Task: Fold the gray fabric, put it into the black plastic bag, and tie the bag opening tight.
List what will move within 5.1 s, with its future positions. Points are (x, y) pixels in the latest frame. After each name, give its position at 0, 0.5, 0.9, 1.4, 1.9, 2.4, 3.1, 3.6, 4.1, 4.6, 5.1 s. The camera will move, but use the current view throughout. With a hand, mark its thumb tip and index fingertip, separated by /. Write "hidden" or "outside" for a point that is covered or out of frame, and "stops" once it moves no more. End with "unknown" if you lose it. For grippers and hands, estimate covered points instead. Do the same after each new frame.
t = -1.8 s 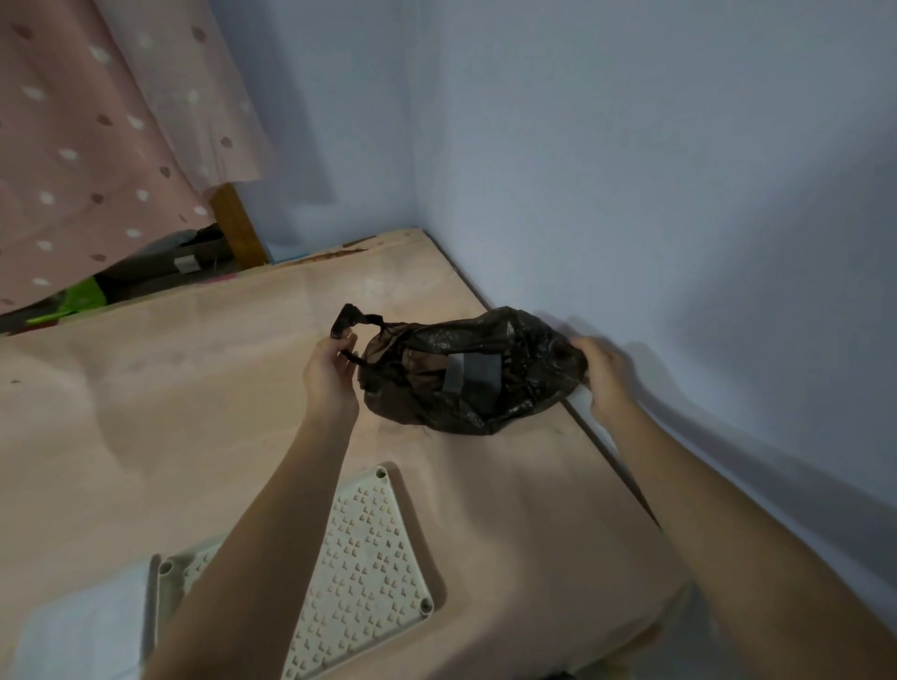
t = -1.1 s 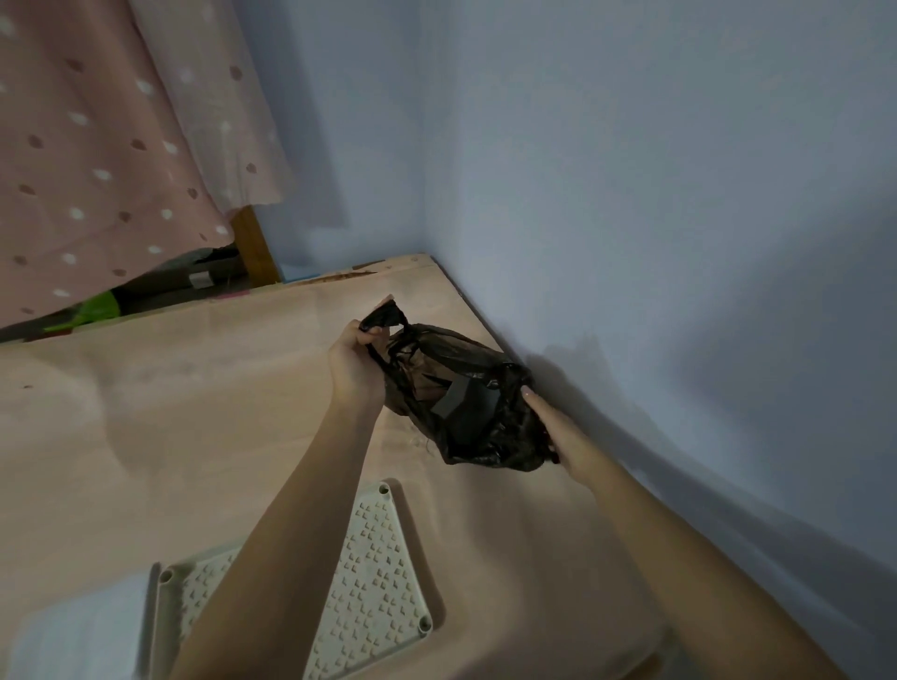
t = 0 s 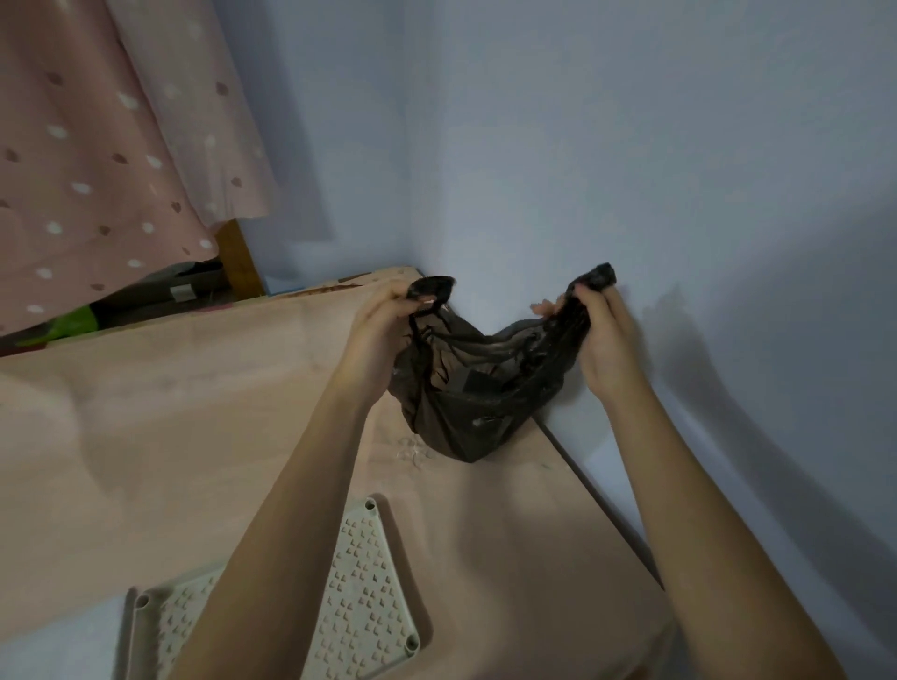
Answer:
black plastic bag: (479, 386) (477, 419) (471, 426) (470, 426) (479, 435) (478, 427) (466, 413) (470, 427) (465, 421) (461, 440) (468, 426)
left hand: (421, 301)/(435, 294) (477, 334)/(482, 333) (467, 343)/(448, 345) (455, 339)/(477, 359) (465, 376)/(467, 370) (456, 348)/(448, 342) (365, 381)/(362, 381) (349, 408)/(344, 408) (459, 418)/(458, 377) (456, 450)/(458, 414) (469, 399)/(466, 369)
right hand: (572, 286)/(568, 292) (489, 333)/(491, 332) (464, 347)/(454, 348) (481, 333)/(470, 350) (479, 340)/(465, 351) (487, 350)/(479, 352) (569, 394)/(568, 395) (583, 416)/(581, 419) (463, 430)/(478, 379) (461, 473)/(473, 417) (473, 422)/(488, 379)

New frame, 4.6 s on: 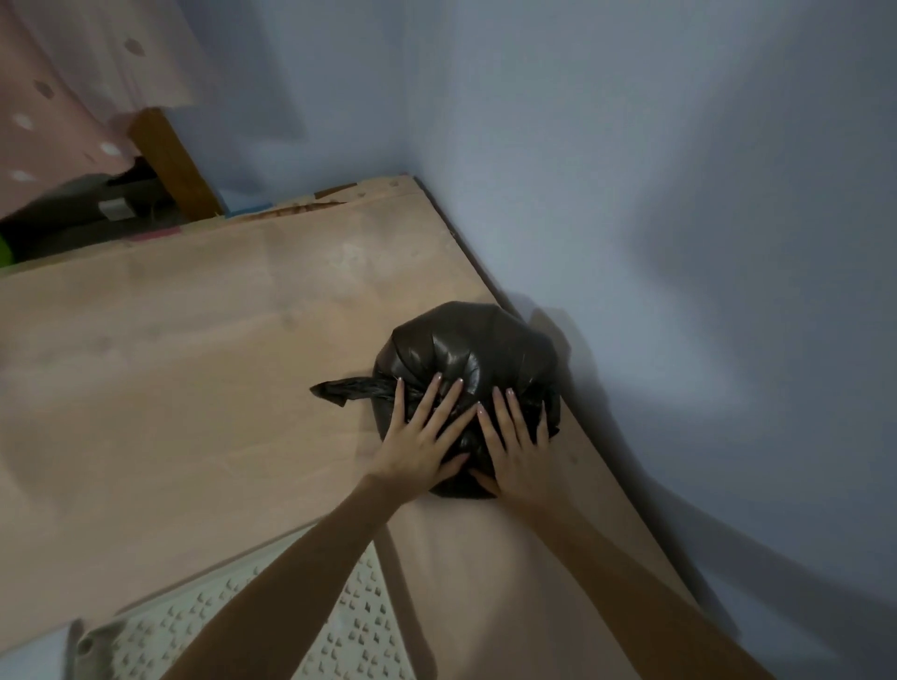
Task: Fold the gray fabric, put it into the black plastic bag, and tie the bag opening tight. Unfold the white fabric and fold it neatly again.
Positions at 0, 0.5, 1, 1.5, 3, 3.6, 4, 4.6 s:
black plastic bag: (467, 390) (473, 365) (474, 362) (474, 341) (453, 341) stops
left hand: (466, 448)/(469, 400) (483, 379)/(480, 337) (449, 448)/(457, 386) (446, 403)/(452, 353) outside outside outside outside
right hand: (471, 469)/(488, 402) (486, 402)/(508, 347) (488, 445)/(489, 401) (498, 421)/(497, 370) outside/(273, 663) outside outside outside

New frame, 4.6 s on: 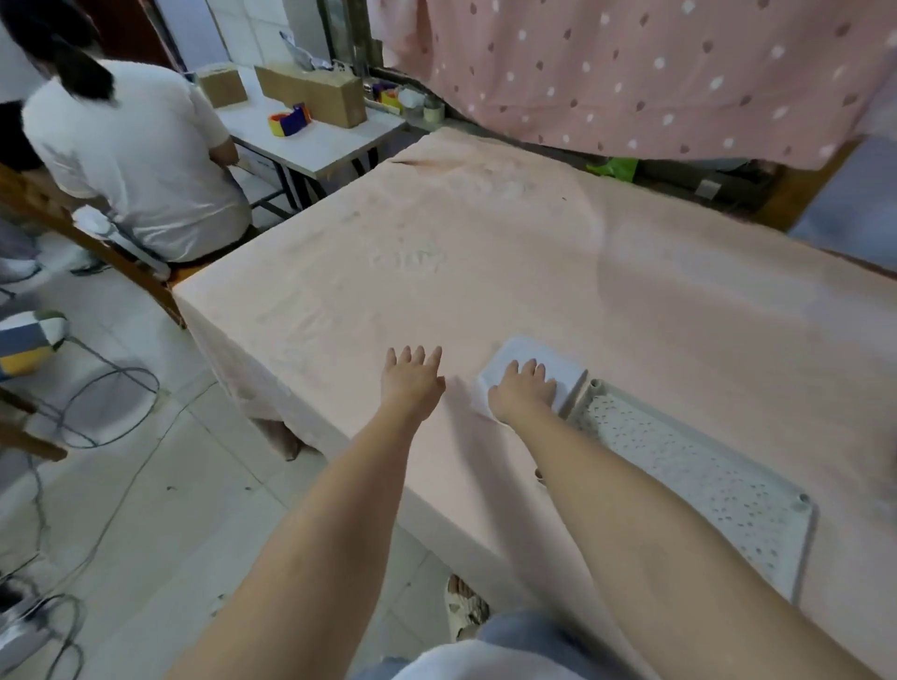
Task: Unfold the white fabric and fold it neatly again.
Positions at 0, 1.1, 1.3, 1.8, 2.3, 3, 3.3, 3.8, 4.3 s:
white fabric pad with gray center: (530, 376) (529, 400) (530, 402) (519, 383) (472, 341) (447, 324) (442, 328) stops
left hand: (439, 371)/(434, 340) (496, 352)/(490, 345) (503, 357)/(494, 351) (508, 345)/(493, 341) (451, 302)/(440, 302) (408, 280)/(406, 278) (401, 283)/(403, 282) (397, 282)/(406, 276) (399, 284)/(397, 285)
right hand: (501, 384)/(519, 357) (530, 388)/(575, 387) (533, 390)/(576, 391) (531, 360)/(540, 375) (476, 327)/(485, 330) (437, 301)/(466, 306) (431, 309)/(451, 312) (438, 313)/(451, 315) (439, 302)/(441, 299)

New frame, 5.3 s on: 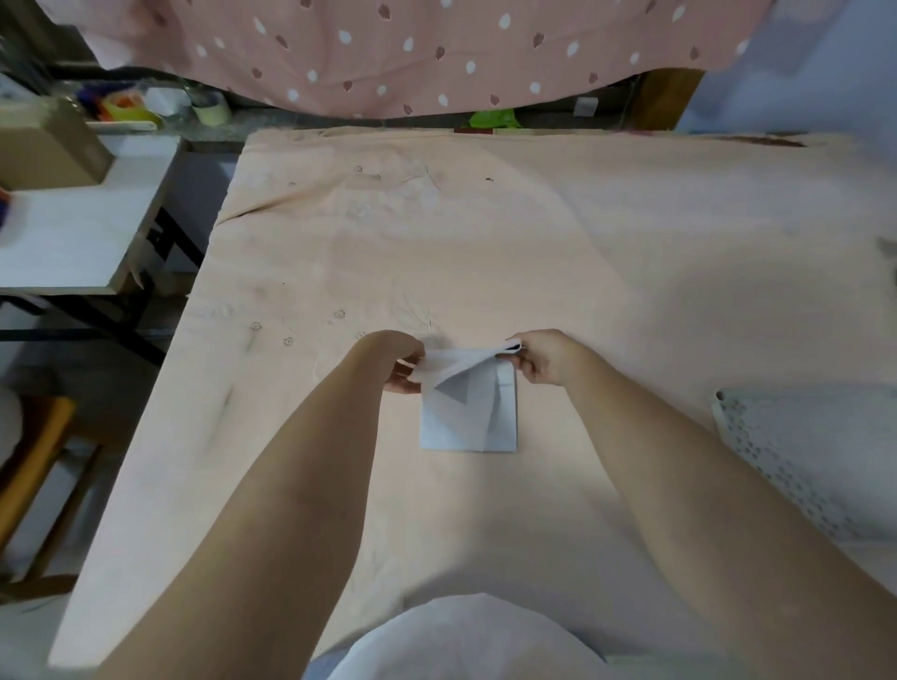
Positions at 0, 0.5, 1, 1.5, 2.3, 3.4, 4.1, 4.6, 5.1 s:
white fabric pad with gray center: (469, 397) (471, 351) (470, 361) (470, 359) (471, 373) (473, 423) stops
left hand: (418, 364)/(424, 371) (431, 294)/(443, 315) (433, 306)/(437, 318) (424, 365)/(427, 362) (444, 394)/(435, 397) (440, 454)/(446, 466) (492, 378)/(478, 368) (496, 380)/(476, 360) (452, 387)/(467, 350)
right hand: (512, 348)/(507, 347) (517, 292)/(503, 307) (516, 302)/(507, 308) (515, 359)/(518, 368) (496, 400)/(496, 389) (509, 482)/(511, 487) (485, 474)/(502, 473) unknown

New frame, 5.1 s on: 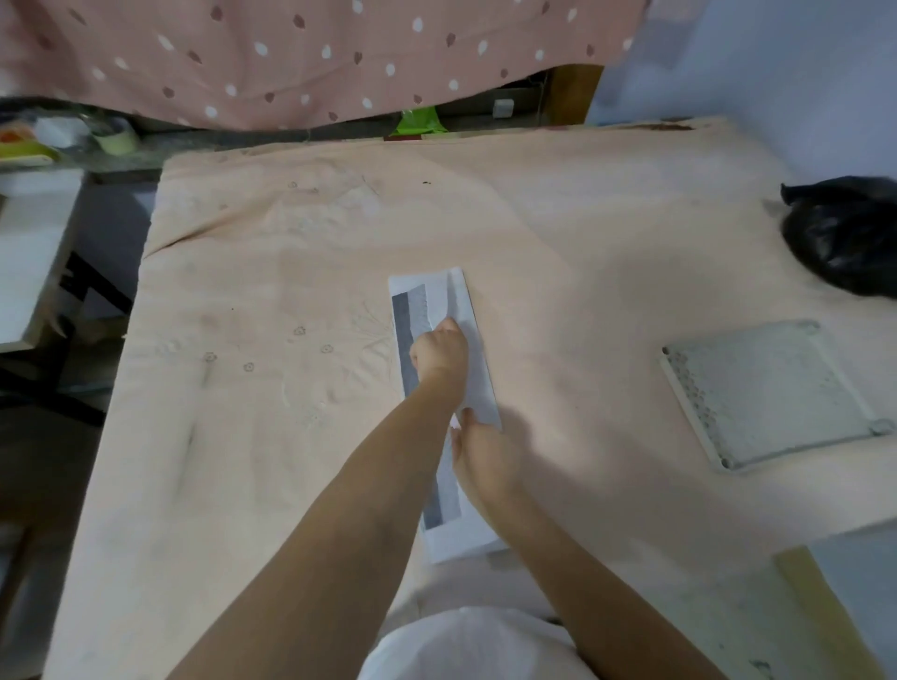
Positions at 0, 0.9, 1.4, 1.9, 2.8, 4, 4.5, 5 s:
white fabric pad with gray center: (451, 407) (492, 387) (519, 382) (508, 396) (538, 395) (541, 396) (515, 397) (473, 413)
left hand: (430, 379)/(437, 343) (569, 335)/(566, 268) (613, 336)/(605, 291) (617, 338)/(604, 329) (436, 368)/(419, 363) (439, 324)/(432, 334) (375, 332)/(370, 324) (251, 359)/(251, 349)
right hand: (464, 419)/(466, 421) (611, 385)/(615, 394) (668, 386)/(671, 406) (657, 415)/(662, 405) (456, 459)/(476, 453) (454, 442)/(469, 414) unknown

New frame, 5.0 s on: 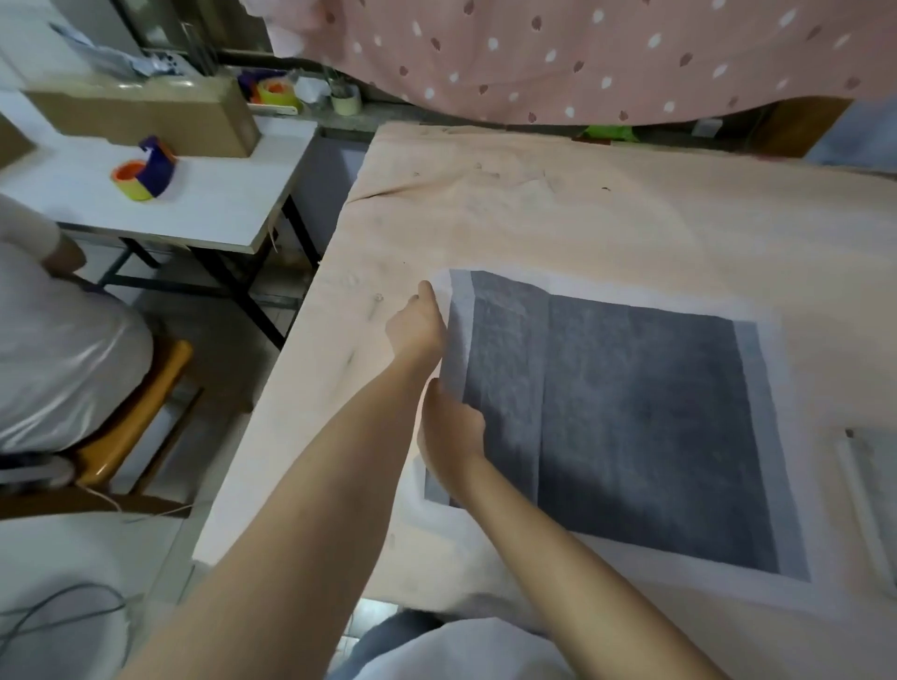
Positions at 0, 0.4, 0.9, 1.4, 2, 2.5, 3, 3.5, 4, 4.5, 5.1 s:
white fabric pad with gray center: (603, 425) (582, 410) (578, 412) (580, 414) (580, 414) (581, 416) (584, 415) (583, 414) (584, 414) (588, 402) (652, 372)
left hand: (422, 310)/(423, 302) (406, 312)/(400, 315) (409, 327)/(401, 324) (464, 383)/(456, 374) (574, 571)/(582, 503) (562, 537)/(572, 501) (563, 560)/(559, 511) (534, 529)/(545, 504) (493, 544)/(513, 514) (489, 489)/(503, 475) (540, 313)/(547, 313)
right hand: (440, 416)/(437, 391) (390, 411)/(400, 366) (393, 422)/(397, 400) (492, 444)/(498, 439) (608, 581)/(604, 519) (589, 562)/(591, 509) (629, 575)/(626, 553) (618, 573)/(626, 542) (652, 567)/(642, 516) (722, 543)/(711, 513) outside

